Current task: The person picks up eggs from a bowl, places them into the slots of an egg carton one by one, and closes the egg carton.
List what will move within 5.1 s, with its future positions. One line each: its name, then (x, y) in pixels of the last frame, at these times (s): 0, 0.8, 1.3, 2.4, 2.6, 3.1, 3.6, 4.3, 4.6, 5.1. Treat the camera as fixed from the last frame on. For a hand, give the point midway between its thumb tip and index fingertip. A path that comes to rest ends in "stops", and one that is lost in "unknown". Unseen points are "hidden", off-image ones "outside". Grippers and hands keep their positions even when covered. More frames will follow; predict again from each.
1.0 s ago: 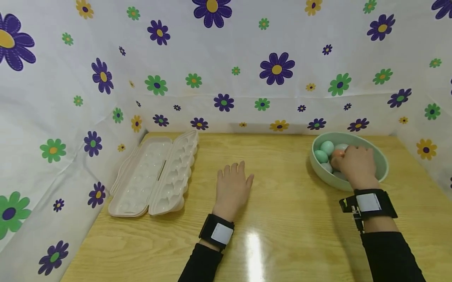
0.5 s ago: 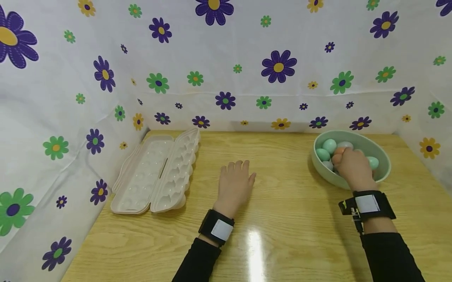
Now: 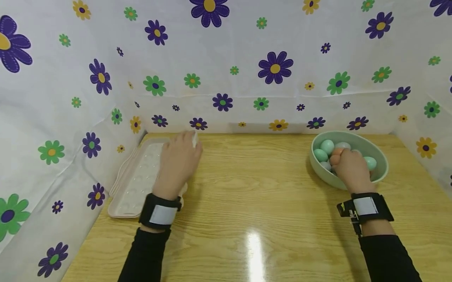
white plastic egg carton: (153, 178) (156, 178) (167, 179) (217, 181) (224, 184) (238, 192) (248, 196) (253, 200) stops
brown egg: (335, 160) (335, 159) (335, 160) (336, 159) (336, 160) (336, 159) (337, 156) (309, 149) (291, 149) (265, 156)
left hand: (192, 140) (124, 170) (133, 174) (181, 160) (187, 162) (199, 168) (209, 170) (211, 176) stops
right hand: (325, 160) (326, 160) (326, 160) (326, 157) (326, 158) (326, 157) (323, 159) (299, 151) (282, 149) (256, 156)

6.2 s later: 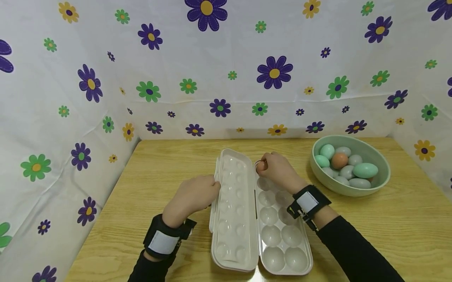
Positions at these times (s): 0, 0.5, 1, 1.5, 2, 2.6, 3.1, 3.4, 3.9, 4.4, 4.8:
mint green egg: (366, 170) (366, 170) (366, 170) (366, 170) (366, 170) (360, 169) (362, 168) (362, 169) (363, 167) (361, 164) (357, 161)
right hand: (252, 166) (252, 166) (252, 166) (258, 157) (303, 144) (343, 163) (344, 167) (343, 168) (345, 162) (341, 162) (340, 159)

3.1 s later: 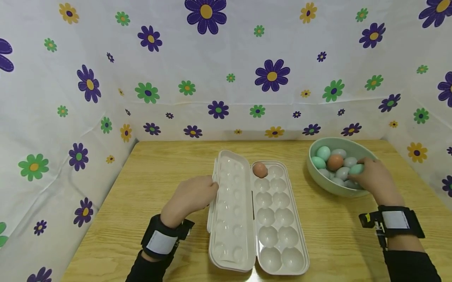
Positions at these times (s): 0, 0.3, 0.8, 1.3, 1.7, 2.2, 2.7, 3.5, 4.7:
mint green egg: (357, 169) (357, 170) (358, 168) (356, 165) (353, 163) (352, 161) (350, 159) (347, 157) (338, 153)
right hand: (340, 168) (339, 169) (341, 163) (337, 163) (336, 161) (336, 158) (333, 157) (328, 155) (319, 152)

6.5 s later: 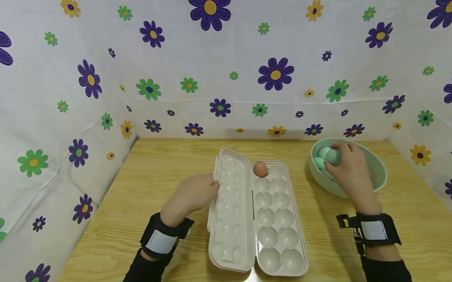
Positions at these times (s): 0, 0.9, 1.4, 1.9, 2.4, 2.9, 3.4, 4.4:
mint green egg: (333, 157) (326, 156) (324, 157) (322, 157) (320, 156) (319, 156) (314, 157) (303, 158)
right hand: (316, 155) (310, 155) (309, 155) (306, 155) (305, 154) (303, 154) (298, 154) (289, 155)

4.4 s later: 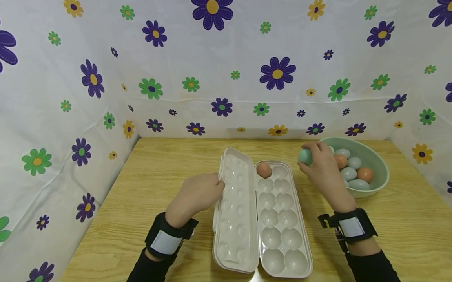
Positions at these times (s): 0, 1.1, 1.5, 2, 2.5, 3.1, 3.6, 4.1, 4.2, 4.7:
mint green egg: (305, 157) (298, 158) (295, 160) (292, 162) (289, 163) (284, 167) (280, 171) stops
right hand: (291, 153) (284, 155) (281, 157) (278, 159) (275, 161) (270, 165) (267, 169) (268, 169) (269, 168) (275, 157)

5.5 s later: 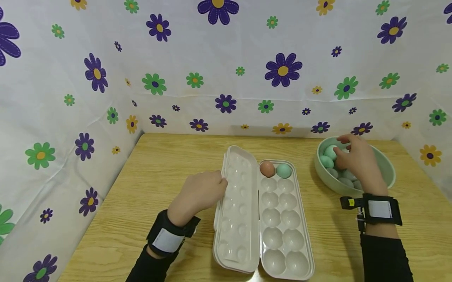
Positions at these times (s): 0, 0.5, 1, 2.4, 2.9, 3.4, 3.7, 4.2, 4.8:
brown egg: (340, 163) (341, 162) (341, 162) (344, 156) (344, 154) (342, 153) (341, 153) (344, 150) (346, 148)
right hand: (322, 143) (327, 152) (327, 159) (326, 153) (326, 151) (324, 148) stops

